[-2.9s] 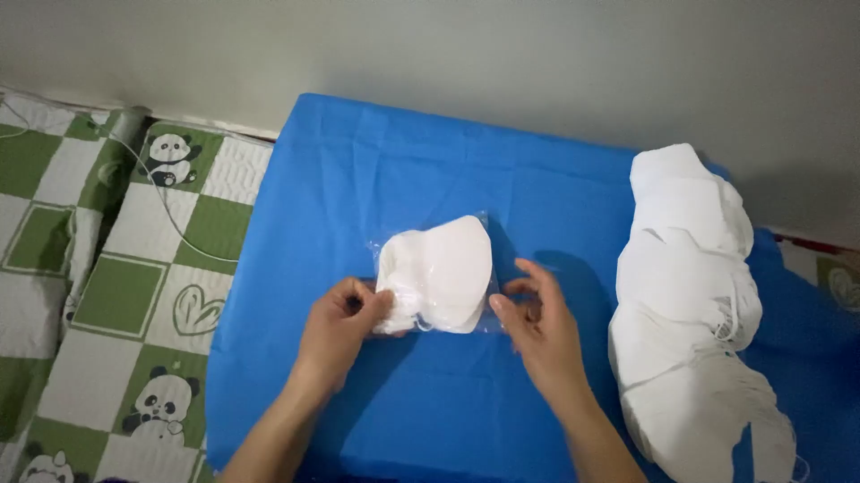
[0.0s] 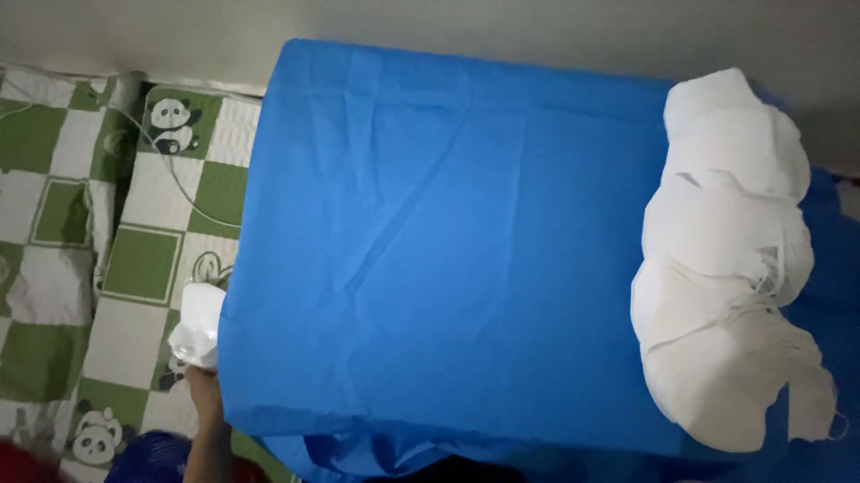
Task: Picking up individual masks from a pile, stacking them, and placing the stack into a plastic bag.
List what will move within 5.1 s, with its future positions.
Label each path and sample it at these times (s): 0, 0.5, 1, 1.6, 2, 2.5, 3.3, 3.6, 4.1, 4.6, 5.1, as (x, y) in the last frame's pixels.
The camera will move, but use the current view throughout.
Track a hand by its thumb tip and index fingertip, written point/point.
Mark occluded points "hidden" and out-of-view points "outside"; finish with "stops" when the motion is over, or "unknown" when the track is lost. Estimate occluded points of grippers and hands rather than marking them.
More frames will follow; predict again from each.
white face mask: hidden hidden hidden (705, 381) (705, 381) (823, 450) (491, 237) (490, 229) (497, 234) stops
white face mask: hidden hidden hidden hidden hidden hidden hidden hidden (710, 371) (719, 387) (609, 337)
left hand: (233, 394)/(218, 389) (215, 372)/(195, 369) (208, 376)/(185, 385) (126, 336)/(94, 338) (428, 376)/(443, 354) (502, 394)/(511, 376) (427, 234)/(430, 214) (430, 237)/(427, 215) (418, 264)/(420, 245) (527, 387)/(535, 375) (535, 397)/(535, 287)

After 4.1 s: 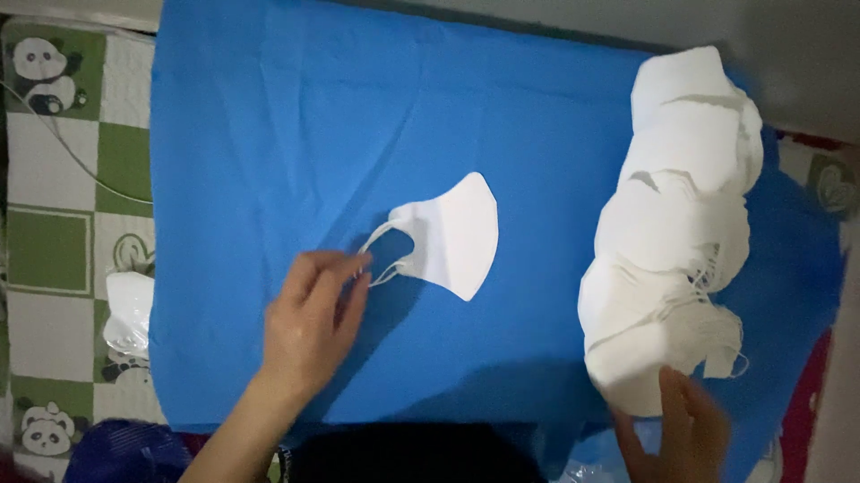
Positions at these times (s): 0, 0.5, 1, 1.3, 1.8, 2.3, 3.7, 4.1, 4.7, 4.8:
white face mask: (648, 360) (652, 363) (561, 349) (470, 335) (451, 238) (449, 237) (455, 244) stops
white face mask: hidden hidden hidden hidden hidden (644, 368) (648, 364) (716, 435) (473, 270) (465, 248)
left hand: (365, 281)/(367, 261) (481, 398)/(489, 387) (487, 445)/(489, 343) (403, 347)/(398, 332) (370, 254)/(370, 228) (373, 242)/(371, 219) (462, 392)/(469, 381) (464, 417)/(473, 365) (380, 268)/(379, 256) (372, 246)/(372, 232)
right hand: (609, 406)/(656, 371) (625, 416)/(645, 372) unknown

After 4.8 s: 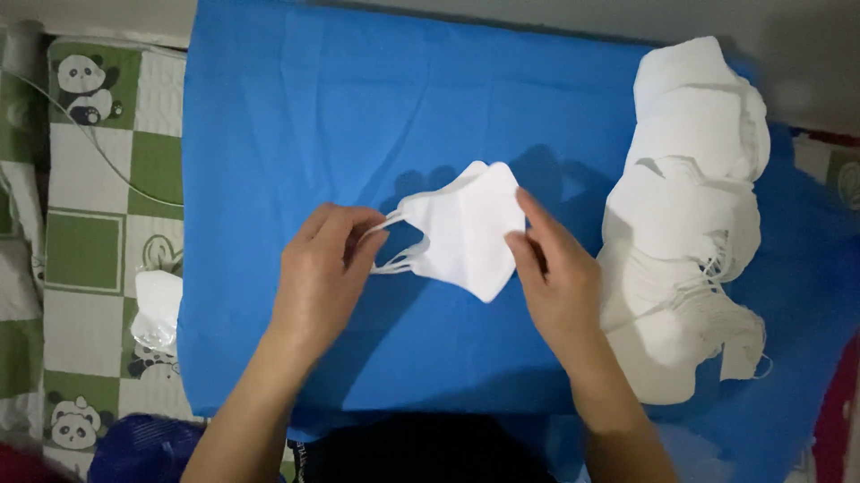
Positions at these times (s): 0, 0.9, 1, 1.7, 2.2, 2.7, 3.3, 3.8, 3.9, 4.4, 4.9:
white face mask: hidden hidden hidden (656, 349) (656, 360) (757, 415) (480, 262) (461, 227) (462, 225) (458, 225) (462, 232)
left hand: (378, 232)/(378, 218) (372, 229)/(375, 213) (372, 228)/(376, 213) (463, 374)/(470, 358) (468, 369)/(476, 352) (471, 377)/(479, 349) (399, 266)/(402, 236) (383, 236)/(388, 212) (383, 237)/(388, 211) (374, 232)/(386, 212) (382, 267)/(381, 232)
right hand: (516, 237)/(524, 194) (501, 230)/(475, 206) (502, 232)/(476, 206) (613, 390)/(663, 351) (642, 415)/(660, 360) outside/(766, 429) (537, 266)/(550, 224) (504, 228)/(498, 197) (504, 225)/(496, 197) (504, 226)/(488, 202) (559, 327)/(572, 296)

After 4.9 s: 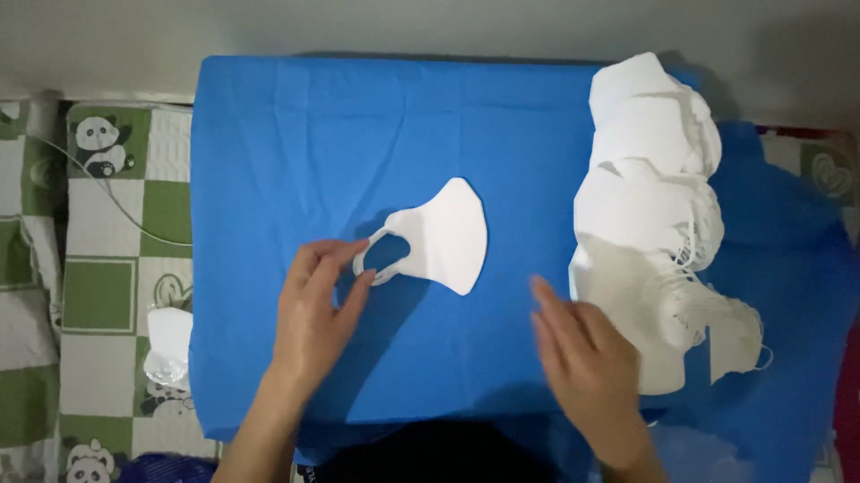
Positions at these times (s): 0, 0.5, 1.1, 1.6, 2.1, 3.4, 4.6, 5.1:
white face mask: hidden (641, 341) (655, 351) (490, 397) (448, 241) stops
white face mask: hidden hidden hidden hidden hidden (629, 336) (685, 400) (478, 346)
left hand: (370, 275)/(366, 243) (415, 343)/(428, 325) (412, 350)/(425, 332) (461, 407)/(460, 359) (368, 255)/(369, 237) (412, 335)/(414, 308) (468, 384)/(473, 349) (417, 347)/(424, 321)
right hand: (537, 318)/(543, 286) (605, 386)/(639, 343) (674, 394)/(672, 364) (553, 401)/(537, 373) (490, 232)/(491, 194) (608, 364)/(628, 335) (671, 410)/(674, 387) (527, 355)/(520, 343)

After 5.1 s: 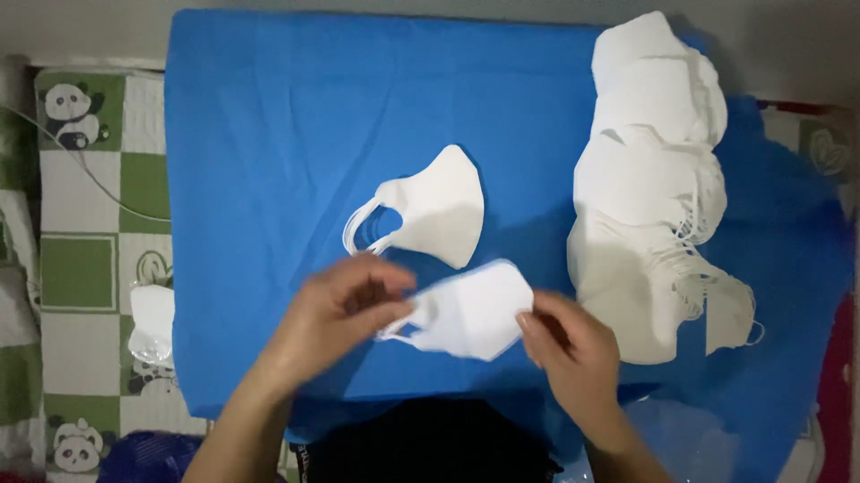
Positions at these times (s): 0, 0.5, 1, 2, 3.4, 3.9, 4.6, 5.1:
white face mask: (473, 311) (439, 203) (434, 202) (435, 199) hidden hidden hidden hidden
white face mask: hidden hidden (630, 175) (624, 165) (433, 205) stops
left hand: (409, 311)/(416, 285) (361, 207)/(360, 185) (365, 215)/(361, 188) (381, 259)/(391, 242) (362, 210)/(362, 185) (373, 218)/(361, 186) (423, 283)/(432, 264) (426, 285)/(437, 268)
right hand: (524, 320)/(517, 309) (482, 197)/(479, 165) (478, 204)/(465, 180) (589, 188)/(616, 164) (475, 200)/(467, 173) (486, 210)/(479, 177) (597, 190)/(680, 146) (636, 192)/(656, 171)

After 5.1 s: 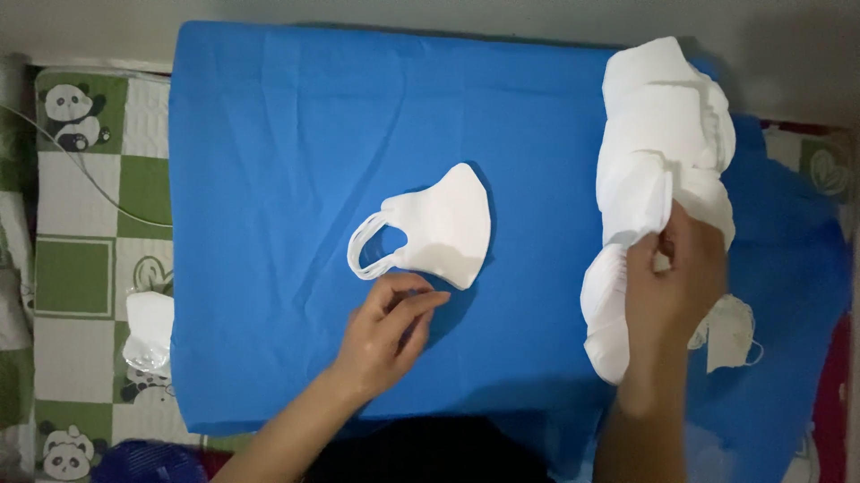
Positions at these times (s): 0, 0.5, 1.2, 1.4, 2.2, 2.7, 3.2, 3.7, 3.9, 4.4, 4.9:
white face mask: (640, 195) (606, 187) (631, 204) (468, 332) (436, 225) (437, 228) (438, 229) (444, 220) stops
white face mask: hidden hidden hidden (610, 187) (610, 187) (610, 187) (610, 187) (610, 187) (597, 173) (656, 178) (455, 296)
left hand: (431, 309)/(443, 293) (431, 312)/(444, 298) (417, 307)/(423, 284) (424, 347)/(406, 257) (364, 228)/(365, 208) (372, 248)/(369, 218) (361, 240)/(374, 222) (397, 307)/(402, 284) (448, 350)/(457, 333) (448, 350)/(460, 336) (395, 314)/(388, 237)
right hand: (643, 220)/(665, 201) (604, 204)/(619, 184) (665, 274)/(661, 276) (540, 335)/(538, 322) (483, 215)/(474, 193) (488, 218)/(467, 199) (491, 223)/(466, 203) (549, 204)/(618, 146) (554, 200)/(627, 143) (629, 207)/(685, 166) (518, 312)/(542, 248)

